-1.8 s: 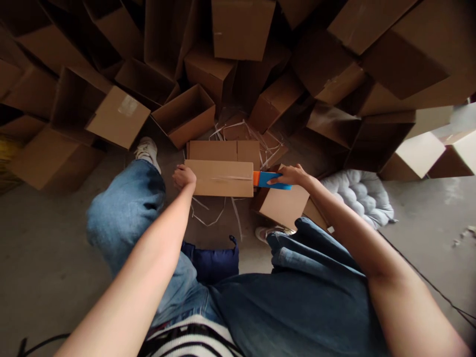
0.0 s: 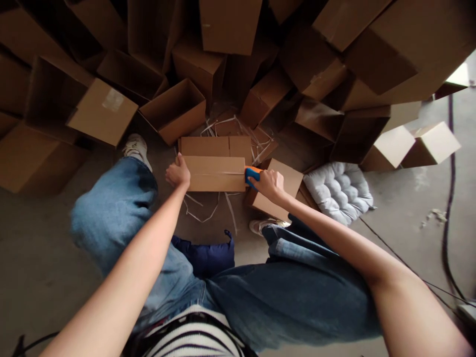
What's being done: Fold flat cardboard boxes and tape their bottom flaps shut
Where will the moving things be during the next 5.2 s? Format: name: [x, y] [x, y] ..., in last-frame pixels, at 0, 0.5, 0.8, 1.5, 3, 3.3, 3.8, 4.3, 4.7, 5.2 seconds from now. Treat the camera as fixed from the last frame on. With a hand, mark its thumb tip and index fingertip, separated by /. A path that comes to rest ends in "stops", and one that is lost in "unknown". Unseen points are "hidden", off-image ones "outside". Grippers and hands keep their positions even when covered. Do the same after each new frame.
blue and orange tape dispenser: [254, 176] [254, 175] [254, 176] [254, 176] [277, 183] stops
right hand: [251, 176]/[261, 179] [252, 175]/[261, 179] [251, 175]/[261, 179] [250, 175]/[259, 179] [276, 185]/[277, 185] [240, 146]/[241, 145] [222, 148]/[223, 143] [192, 150]/[193, 140] [232, 147]/[235, 139] [232, 150]/[238, 145]

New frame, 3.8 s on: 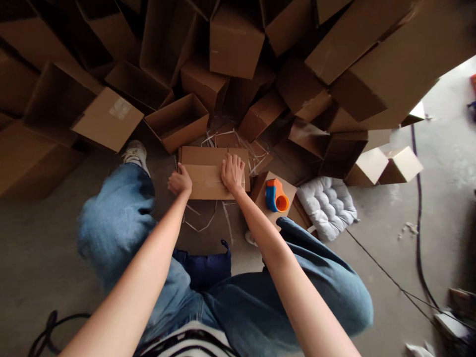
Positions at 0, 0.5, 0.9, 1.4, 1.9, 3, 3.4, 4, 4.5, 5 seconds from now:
small folded cardboard box: [213, 182] [213, 181] [212, 182] [212, 183] [213, 182] [213, 182] [213, 182] [213, 186] [213, 193] [213, 199]
left hand: [178, 164]/[180, 174] [176, 165]/[180, 174] [177, 165]/[181, 174] [177, 166]/[181, 175] [177, 164]/[181, 174] [177, 165]/[181, 175] [178, 165]/[180, 174] [179, 168]/[182, 176] [179, 179]/[181, 182] [176, 187]/[181, 193]
right hand: [226, 159]/[226, 154] [197, 159]/[198, 150] [236, 159]/[238, 151] [235, 161]/[239, 157] [234, 161]/[236, 165] [242, 171]/[239, 181] [241, 170]/[242, 182] [247, 178]/[242, 187] [248, 187]/[241, 194] [248, 193]/[241, 196]

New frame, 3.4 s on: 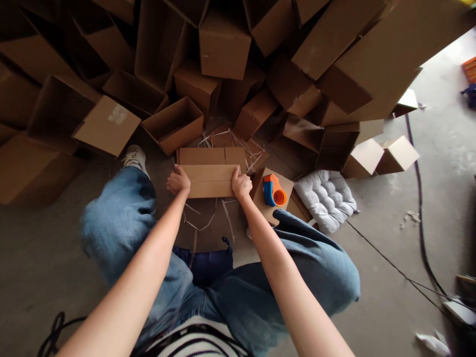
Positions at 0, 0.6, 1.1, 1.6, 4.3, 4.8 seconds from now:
small folded cardboard box: [210, 181] [211, 185] [211, 192] [211, 197] [210, 191] [211, 191]
left hand: [175, 166]/[178, 175] [176, 169]/[179, 177] [176, 179]/[179, 183] [175, 187]/[179, 193] unknown
right hand: [237, 168]/[238, 180] [242, 175]/[238, 185] [244, 184]/[239, 192] [244, 190]/[238, 194] [225, 190]/[236, 183] [226, 189]/[237, 183]

